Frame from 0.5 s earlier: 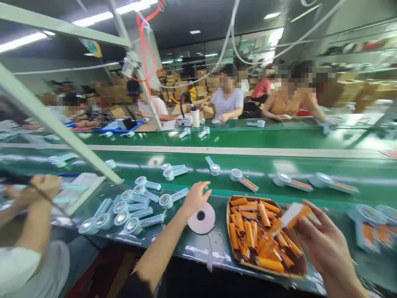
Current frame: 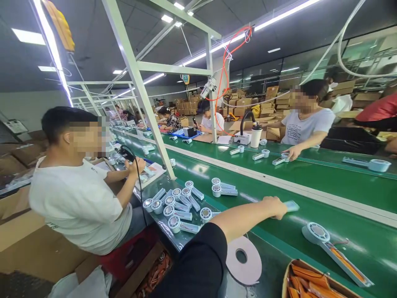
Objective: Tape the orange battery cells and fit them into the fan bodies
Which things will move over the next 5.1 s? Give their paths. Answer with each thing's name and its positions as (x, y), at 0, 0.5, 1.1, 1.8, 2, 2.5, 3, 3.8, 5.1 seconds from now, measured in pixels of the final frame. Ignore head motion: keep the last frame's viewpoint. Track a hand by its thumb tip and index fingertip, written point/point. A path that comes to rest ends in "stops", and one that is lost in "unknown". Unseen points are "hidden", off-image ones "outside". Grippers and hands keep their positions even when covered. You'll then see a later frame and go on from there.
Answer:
white double-sided tape roll: (242, 258) (242, 258) (242, 258) (233, 251) (233, 249) (221, 229) (237, 245) (246, 251) (258, 272)
orange battery cell: outside (372, 269) (295, 230) outside stops
light blue fan body: (285, 207) (287, 227) (290, 225) outside stops
left hand: (273, 218)/(279, 215) (294, 235)/(290, 229) (302, 228)/(297, 222) (220, 267)/(230, 257) (237, 278)/(234, 253) (221, 252)/(222, 231) (234, 269)/(238, 248) (237, 274)/(245, 256) (240, 289)/(258, 276)

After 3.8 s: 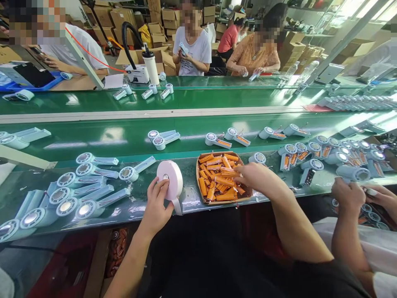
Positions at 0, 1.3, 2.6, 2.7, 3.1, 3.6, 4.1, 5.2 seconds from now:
white double-sided tape roll: (169, 180) (181, 184) (179, 187) (181, 187) (181, 188) (208, 205) (170, 174) (170, 177)
orange battery cell: hidden hidden (212, 185) (214, 185) (207, 190) outside outside (254, 145)
light blue fan body: (165, 142) (165, 142) (165, 142) (165, 142) (165, 142) (165, 142) (165, 142) (208, 146)
left hand: (170, 198)/(171, 183) (176, 203)/(183, 187) (176, 205)/(183, 189) (176, 204)/(184, 190) (173, 198)/(185, 190) (209, 218)/(211, 205) (178, 179)/(177, 170) (203, 144)/(203, 145)
right hand: (236, 179)/(237, 177) (207, 178)/(207, 171) (214, 183)/(209, 176) (210, 185)/(208, 173) (203, 190)/(200, 179) (335, 190)/(330, 183) (317, 281)/(320, 277) (234, 145)/(238, 137)

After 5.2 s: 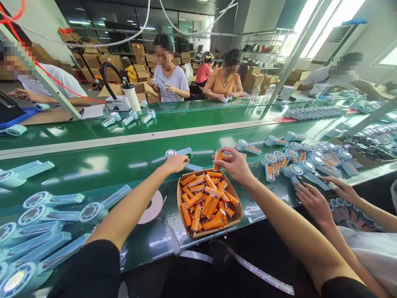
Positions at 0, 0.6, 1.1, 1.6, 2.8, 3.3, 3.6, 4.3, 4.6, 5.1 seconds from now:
white double-sided tape roll: (148, 207) (148, 207) (148, 207) (144, 203) (164, 213) (174, 214) (178, 215) (183, 220) (168, 224) (135, 214)
orange battery cell: (218, 161) (200, 159) (230, 154) stops
orange battery cell: hidden hidden hidden hidden (208, 196) (218, 196) (204, 209) (223, 209) (285, 189) (303, 234)
light blue fan body: (187, 166) (193, 159) (196, 159) (223, 153) stops
light blue fan body: (177, 153) (177, 153) (177, 153) (177, 153) (177, 153) (177, 153) (177, 153) (177, 153) (177, 153) (212, 148)
left hand: (187, 163)/(187, 164) (193, 156)/(194, 157) (190, 160)/(193, 152) (148, 224)/(151, 205) (157, 229)/(168, 215) (166, 229)/(180, 216) (170, 229)/(184, 218) (198, 234)/(191, 215) (167, 240)/(173, 224) (207, 154)/(208, 145)
right hand: (213, 161)/(218, 153) (199, 164)/(196, 160) (209, 155)/(207, 156) (193, 236)/(188, 214) (204, 199)/(202, 184) (214, 199)/(226, 199) (202, 217)/(211, 212) (211, 215)/(217, 198) (275, 195)/(279, 192) (303, 235)/(307, 226)

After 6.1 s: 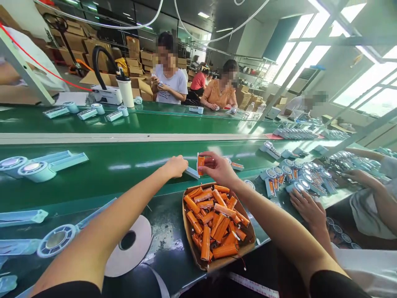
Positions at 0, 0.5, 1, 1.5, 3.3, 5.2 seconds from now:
white double-sided tape roll: (127, 243) (127, 243) (127, 243) (127, 243) (157, 229) (182, 263)
orange battery cell: (201, 164) (202, 163) (201, 168) hidden (242, 168) (242, 168)
light blue fan body: (188, 171) (191, 172) (194, 170) (200, 170) (236, 165) (236, 165)
left hand: (179, 173)/(184, 173) (190, 171)/(191, 172) (194, 166)/(196, 165) (198, 163)/(200, 156) (168, 260)/(168, 236) (199, 273)/(192, 259)
right hand: (199, 168)/(198, 157) (198, 165)/(199, 159) (199, 173)/(196, 167) (200, 172)/(200, 170) (220, 233)/(220, 220) outside

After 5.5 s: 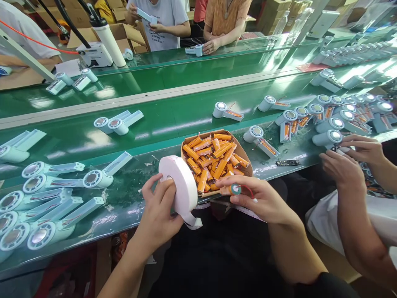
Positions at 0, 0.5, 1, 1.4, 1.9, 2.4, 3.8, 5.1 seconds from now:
white double-sided tape roll: (177, 185) (185, 190) (203, 205) (153, 171) (153, 171) (153, 171) (154, 172) (164, 175)
orange battery cell: (232, 190) (217, 192) (254, 166) (254, 168) (260, 148) (178, 116) (212, 112) (212, 112)
light blue fan body: (125, 123) (125, 123) (125, 123) (125, 123) (157, 119) (160, 121) (205, 110) (205, 110)
left hand: (182, 200)/(182, 188) (173, 198)/(190, 195) (189, 209)/(200, 197) (147, 150)/(143, 143) (161, 133)/(165, 132) (175, 128)/(172, 128) (168, 160)/(167, 153) (170, 191)/(168, 176)
right hand: (226, 200)/(216, 189) (210, 196)/(205, 181) (266, 162)/(263, 153) (258, 164)/(257, 155) (262, 151)/(268, 143) (176, 119)/(174, 113) (221, 137)/(218, 140) (196, 179)/(207, 175)

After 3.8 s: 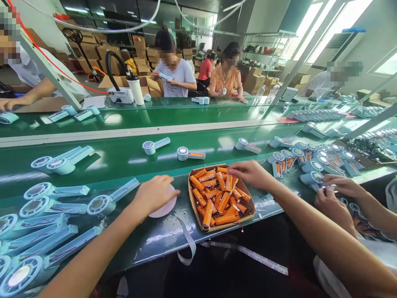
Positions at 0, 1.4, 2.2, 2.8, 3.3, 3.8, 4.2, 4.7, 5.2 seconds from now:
white double-sided tape roll: (161, 200) (176, 203) (189, 210) (203, 228) (155, 197) stops
orange battery cell: hidden (209, 213) (218, 218) (248, 195) (274, 213) (254, 186) (193, 150) (195, 155) hidden
light blue fan body: (155, 146) (155, 146) (155, 146) (155, 146) (181, 142) (183, 156) (187, 155) (191, 155) (195, 154)
left hand: (176, 188)/(174, 182) (177, 222)/(178, 205) (175, 222)/(192, 215) (195, 243)/(204, 229) (186, 148)/(182, 142) (180, 159)/(182, 159) (190, 152)/(187, 150) (195, 151)/(191, 150) (197, 148)/(195, 148)
right hand: (227, 171)/(224, 173) (204, 211)/(214, 206) (218, 221)/(210, 203) (248, 193)/(251, 187) (272, 214)/(273, 200) (252, 188)/(252, 173) (190, 153)/(189, 146) (192, 157)/(192, 152) (193, 155)/(191, 154)

